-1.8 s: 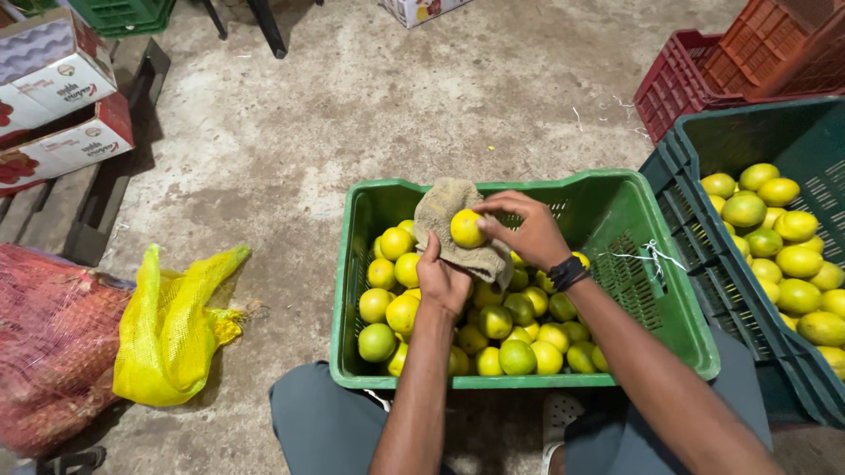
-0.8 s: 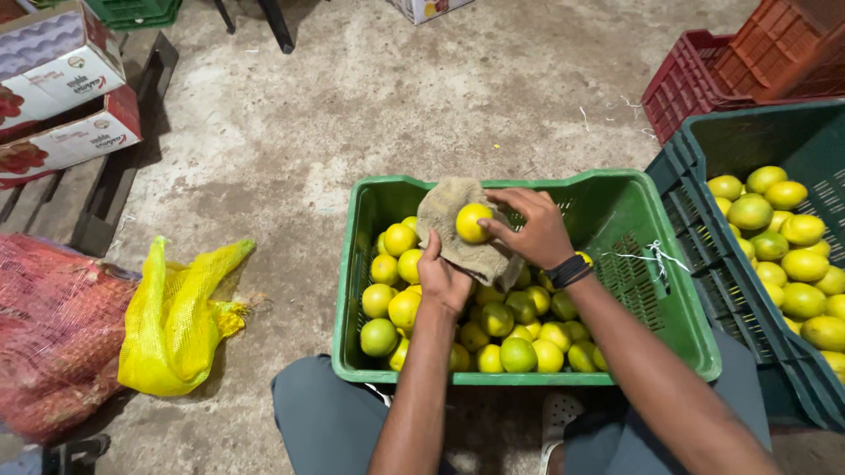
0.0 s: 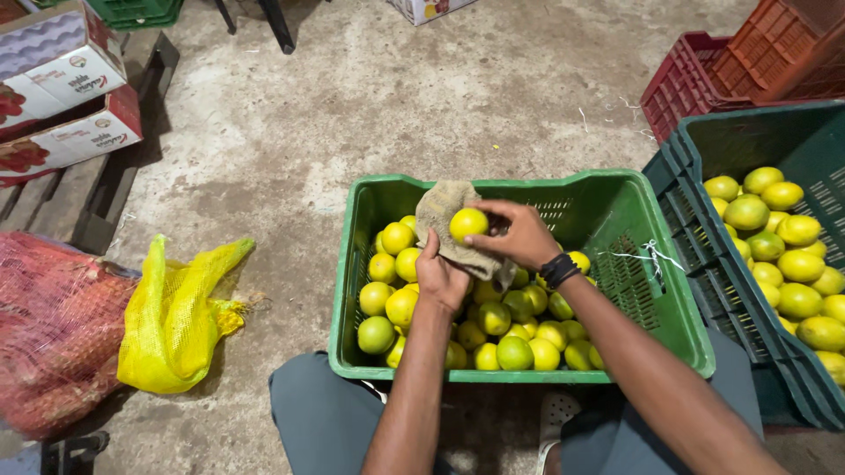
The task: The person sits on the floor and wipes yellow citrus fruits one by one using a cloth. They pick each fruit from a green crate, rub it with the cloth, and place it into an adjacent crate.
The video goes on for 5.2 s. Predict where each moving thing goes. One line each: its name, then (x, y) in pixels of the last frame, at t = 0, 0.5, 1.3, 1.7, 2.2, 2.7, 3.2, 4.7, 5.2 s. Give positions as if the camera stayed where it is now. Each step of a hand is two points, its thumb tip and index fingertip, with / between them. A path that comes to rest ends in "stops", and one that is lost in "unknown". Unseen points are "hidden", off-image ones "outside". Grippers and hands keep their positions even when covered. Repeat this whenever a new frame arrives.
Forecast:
beige wiping cloth: (457, 230) (451, 225) (450, 223) (464, 235) (467, 235) (473, 240) (472, 242) (476, 238) (476, 251)
yellow-green citrus fruit: (469, 226) (465, 227) (460, 236) (471, 239) (477, 232) (478, 234) (485, 236) (464, 262) (481, 241)
left hand: (429, 228)/(455, 210) (429, 230)/(451, 212) (426, 229)/(450, 213) (435, 229)/(461, 214) (439, 228)/(464, 213) (444, 229)/(472, 217) (443, 229)/(472, 217) (445, 228)/(480, 231) (447, 232)/(477, 223)
right hand: (472, 242)/(471, 206) (468, 247)/(468, 208) (468, 260)/(455, 212) (480, 251)/(470, 219) (480, 256)/(473, 214) (480, 255)/(475, 212) (482, 253)/(474, 218) (478, 283)/(459, 240) (487, 261)/(476, 223)

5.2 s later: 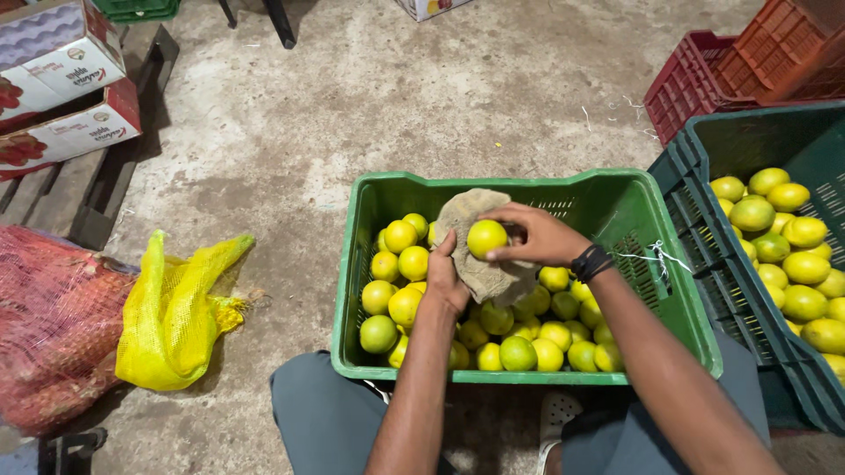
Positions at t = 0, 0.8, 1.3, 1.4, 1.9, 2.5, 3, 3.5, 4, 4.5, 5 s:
beige wiping cloth: (481, 248) (490, 254) (494, 256) (492, 250) (487, 249) (490, 264) (485, 261) (484, 256) (479, 253) stops
yellow-green citrus fruit: (487, 239) (487, 226) (487, 236) (483, 253) (481, 250) (494, 228) (493, 218) (491, 210) (482, 233) (483, 228) (475, 244)
right hand: (494, 259)/(482, 220) (491, 242)/(487, 198) (496, 250)/(485, 208) (495, 268)/(478, 229) (488, 269)/(474, 228) (495, 251)/(495, 209) (478, 241)/(500, 202) (482, 233)/(497, 198) (480, 254)/(484, 215) (485, 255)/(471, 220) (480, 262)/(467, 222)

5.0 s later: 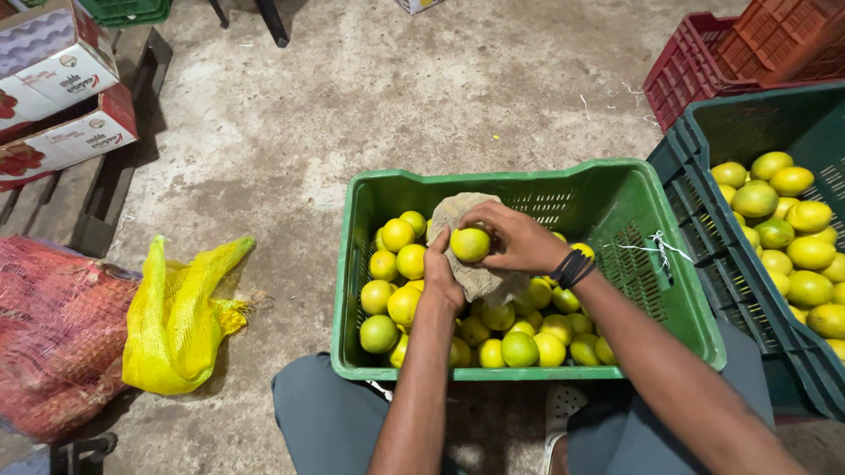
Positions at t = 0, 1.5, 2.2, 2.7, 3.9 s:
beige wiping cloth: (475, 248) (452, 232) (455, 238) (454, 238) (459, 219)
yellow citrus fruit: hidden hidden (546, 224) (464, 248) (479, 198)
left hand: (447, 228)/(475, 223) (414, 229)/(434, 214) (419, 229)/(440, 215) (430, 230)/(452, 216) (430, 220)/(451, 201)
right hand: (476, 261)/(462, 221) (502, 283)/(497, 257) (549, 240)/(548, 210) (472, 271)/(457, 230) (478, 225)/(481, 182)

